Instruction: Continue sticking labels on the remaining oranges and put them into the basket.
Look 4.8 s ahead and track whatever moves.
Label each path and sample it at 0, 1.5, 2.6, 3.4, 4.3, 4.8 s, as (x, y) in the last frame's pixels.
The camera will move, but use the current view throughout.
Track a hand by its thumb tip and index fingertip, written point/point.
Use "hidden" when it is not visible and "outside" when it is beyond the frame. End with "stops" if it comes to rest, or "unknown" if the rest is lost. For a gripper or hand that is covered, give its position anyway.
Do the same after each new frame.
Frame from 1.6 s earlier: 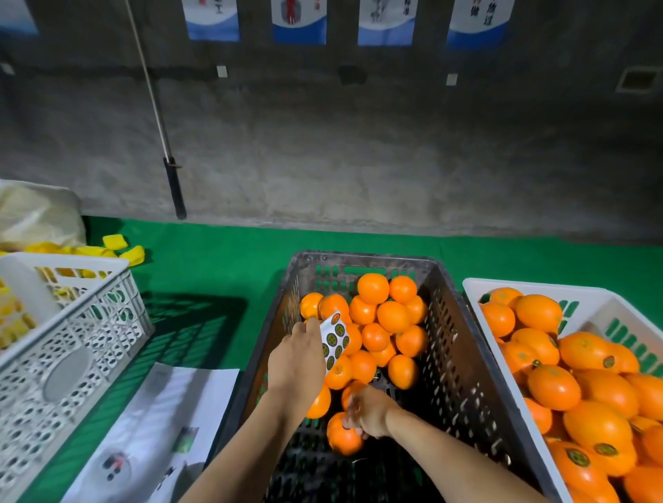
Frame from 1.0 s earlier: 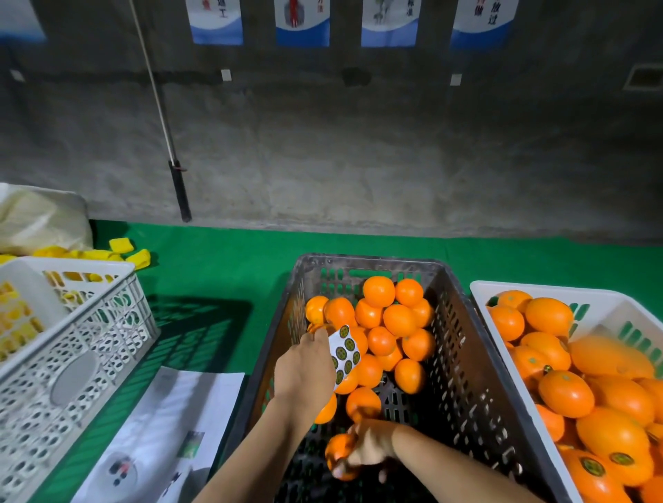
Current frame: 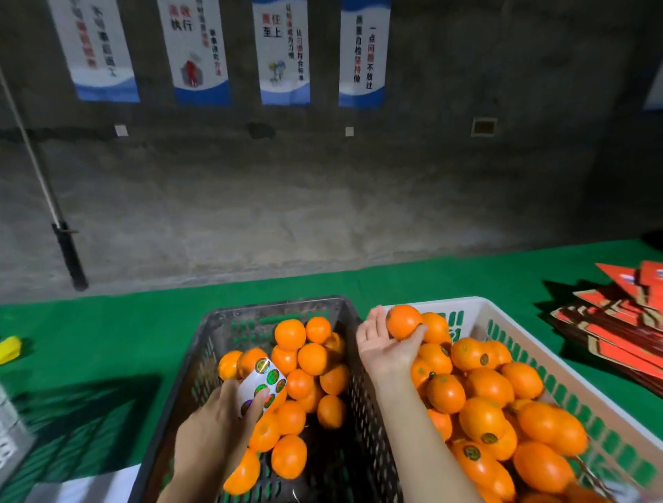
white sticker sheet: (262, 385) (250, 410) (247, 402) stops
orange: (403, 322) (453, 364) stops
orange: (289, 456) (289, 456) (288, 455) (282, 472) (284, 486) (294, 406)
left hand: (267, 393)/(238, 410) (235, 391)/(228, 412) (234, 390)/(223, 404) (238, 391)/(225, 405) (237, 390)/(226, 407) (238, 392)/(231, 403)
right hand: (421, 319)/(375, 309) (298, 375)/(296, 379) (304, 459)/(297, 434) (298, 461)/(294, 468) (281, 500)/(293, 454) (281, 394)/(295, 410)

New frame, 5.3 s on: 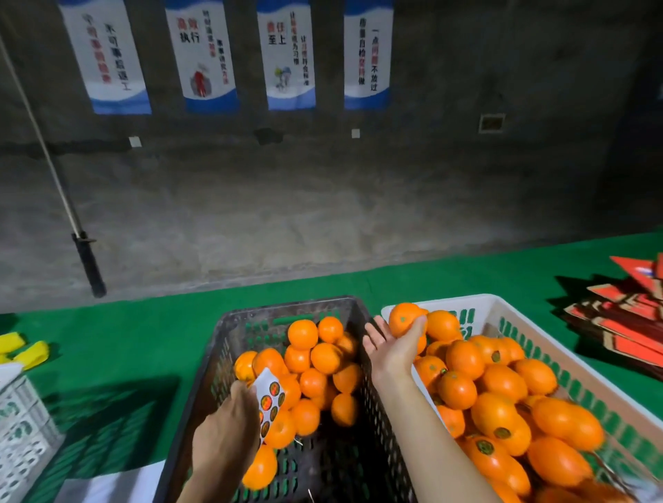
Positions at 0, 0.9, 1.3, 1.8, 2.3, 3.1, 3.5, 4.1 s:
white sticker sheet: (267, 399) (271, 395) (268, 409) (276, 385) (277, 403) (275, 438) (284, 441) (337, 456)
orange: (406, 319) (428, 337) stops
left hand: (251, 388)/(245, 407) (245, 398)/(249, 407) (242, 389)/(242, 410) (285, 392)/(278, 394) (277, 399)/(255, 417) (269, 388)/(276, 399) (257, 385)/(245, 407) (260, 376)/(262, 390)
right hand: (419, 318)/(380, 318) (315, 339)/(310, 332) (284, 391)/(278, 365) (280, 387)/(287, 380) (285, 387)/(278, 377) (282, 399)/(278, 396) (289, 397)/(298, 399) (330, 419)/(325, 418)

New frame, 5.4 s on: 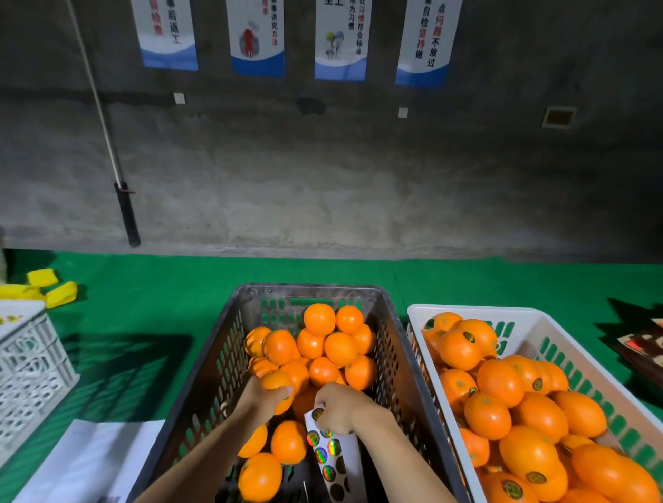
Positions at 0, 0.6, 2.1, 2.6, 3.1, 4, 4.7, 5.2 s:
white sticker sheet: (336, 456) (295, 365) hidden (286, 414) (288, 406) (296, 402) (286, 437) (295, 461)
orange: (277, 390) (259, 318) (429, 319) (494, 333) (506, 342) stops
left hand: (289, 392)/(281, 389) (244, 307)/(269, 318) unknown
right hand: (328, 420)/(325, 425) (326, 359)/(327, 355) (448, 321)/(403, 309) (507, 339)/(466, 317) (347, 327)/(340, 325) (306, 376)/(304, 376) (329, 382)/(330, 383) (297, 372)/(298, 374)

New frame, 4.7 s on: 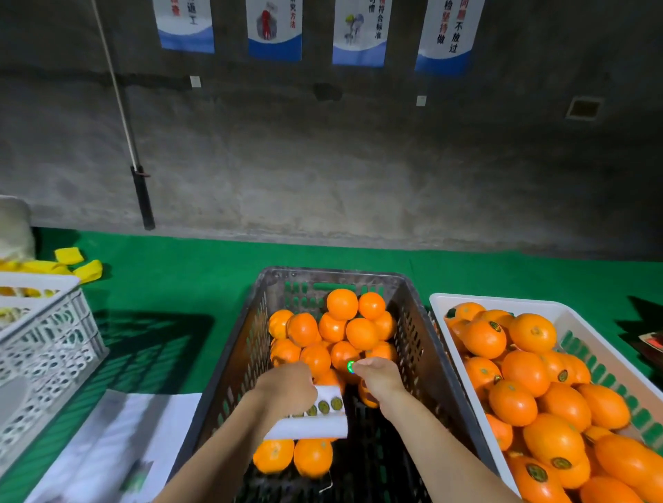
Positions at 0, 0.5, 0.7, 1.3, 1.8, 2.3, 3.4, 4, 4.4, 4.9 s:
white sticker sheet: (314, 414) (322, 436) (321, 436) (318, 433) (317, 378) (333, 346) (341, 359) (321, 374) (322, 381) (322, 383)
orange: (345, 356) (345, 356) (345, 356) (312, 357) (321, 345) (420, 317) (612, 416) hidden hidden hidden
left hand: (300, 386)/(297, 390) (313, 412)/(312, 417) (312, 409)/(311, 412) (307, 403)/(308, 396) (306, 347)/(300, 357) (318, 339)/(316, 344) (335, 348)/(339, 348) (321, 353)/(333, 357) stops
right hand: (353, 364)/(354, 366) (320, 354)/(321, 356) (320, 353)/(321, 356) (301, 362)/(316, 351) (332, 362)/(338, 365) (416, 305)/(396, 322) (430, 315)/(441, 304) (344, 347)/(335, 338) (340, 353)/(333, 349) (333, 359)/(329, 353)

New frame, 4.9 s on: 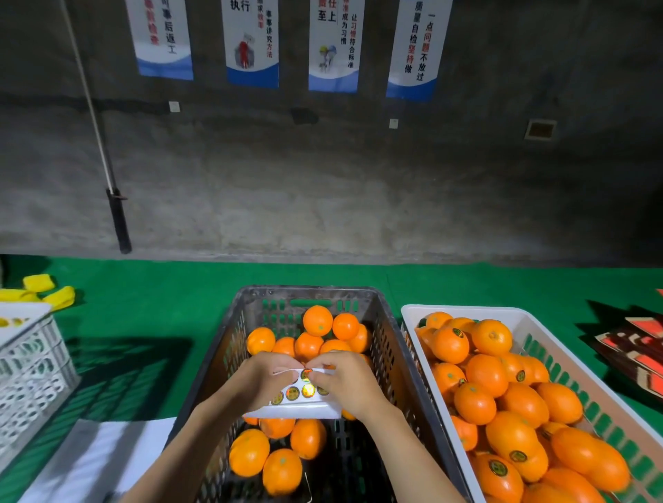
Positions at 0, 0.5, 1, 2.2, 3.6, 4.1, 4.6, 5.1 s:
white sticker sheet: (297, 395) (292, 397) (282, 357) (287, 363) (280, 340) (285, 347) (287, 349) (296, 363)
orange: (308, 438) (308, 438) (308, 438) (309, 438) (382, 313) (473, 314) (513, 317) (507, 333)
left hand: (293, 369)/(307, 375) (288, 368)/(301, 378) (221, 363)/(259, 380) (265, 353)/(260, 357) (257, 343)/(253, 352) (263, 346)/(259, 356) (265, 349)/(258, 358) (274, 345)/(268, 359)
right hand: (307, 372)/(304, 366) (306, 373)/(300, 369) (346, 354)/(341, 357) (313, 427)/(323, 422) (396, 306)/(369, 315) (488, 311)/(448, 306) (519, 309)/(515, 334) (510, 324)/(503, 326)

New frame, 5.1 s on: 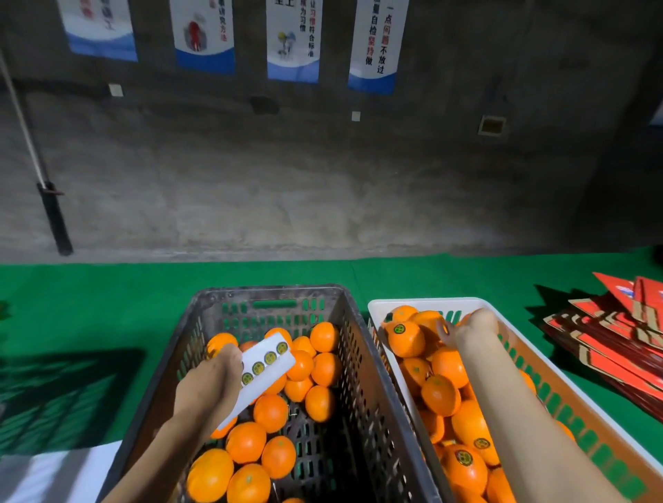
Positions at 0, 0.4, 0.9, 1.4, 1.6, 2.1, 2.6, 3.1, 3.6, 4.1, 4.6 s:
white sticker sheet: (259, 371) (265, 390) (261, 406) (259, 404) (260, 401) (271, 396) (265, 391) (243, 382) (248, 392) (253, 397) (256, 398)
orange: (249, 485) (249, 485) (249, 485) (249, 485) (249, 485) (249, 485) (249, 485) (249, 485) (249, 485) (240, 496) (246, 498)
left hand: (234, 354)/(227, 370) (259, 359)/(241, 384) (264, 385)/(266, 389) (260, 371)/(254, 390) (260, 366)/(231, 387) (259, 373)/(227, 392) (259, 357)/(222, 388) (221, 352)/(210, 381) (231, 356)/(217, 373) (237, 359)/(219, 376) (239, 361)/(224, 376)
right hand: (471, 315)/(465, 317) (293, 340)/(284, 334) (275, 382)/(269, 385) (267, 378)/(261, 369) (264, 381)/(257, 373) (278, 365)/(267, 372) (272, 368)/(266, 356) (280, 381)/(286, 396) (245, 481)/(244, 488) (238, 495)/(235, 495) outside/(244, 468)

